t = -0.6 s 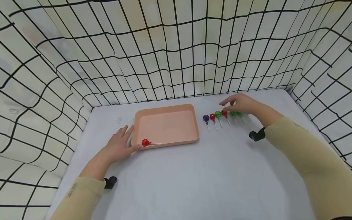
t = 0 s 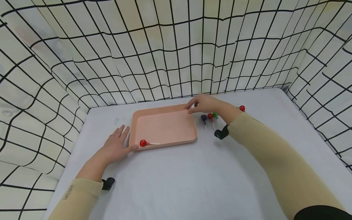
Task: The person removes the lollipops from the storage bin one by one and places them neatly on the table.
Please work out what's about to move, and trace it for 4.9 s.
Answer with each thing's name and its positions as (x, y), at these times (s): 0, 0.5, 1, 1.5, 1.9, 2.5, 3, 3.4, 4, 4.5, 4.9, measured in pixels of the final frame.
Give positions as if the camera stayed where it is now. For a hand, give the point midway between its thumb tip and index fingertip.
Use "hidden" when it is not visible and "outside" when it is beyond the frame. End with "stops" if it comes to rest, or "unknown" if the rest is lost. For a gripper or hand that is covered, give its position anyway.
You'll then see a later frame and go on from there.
red lollipop: (145, 144) (145, 144) (145, 144) (145, 144) (145, 144) (143, 143) (149, 138) (154, 131) (169, 121) (187, 113) (203, 110)
right hand: (180, 111) (157, 124) (145, 131) (140, 137) (135, 141) (137, 144) (142, 138) (147, 132) (161, 122) (179, 113) (195, 109)

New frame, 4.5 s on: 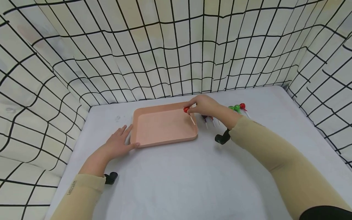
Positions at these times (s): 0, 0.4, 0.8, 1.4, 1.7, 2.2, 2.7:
red lollipop: (187, 111) (203, 108) (218, 107) (248, 103) stops
right hand: (179, 111) (195, 107) (210, 106) (239, 102) stops

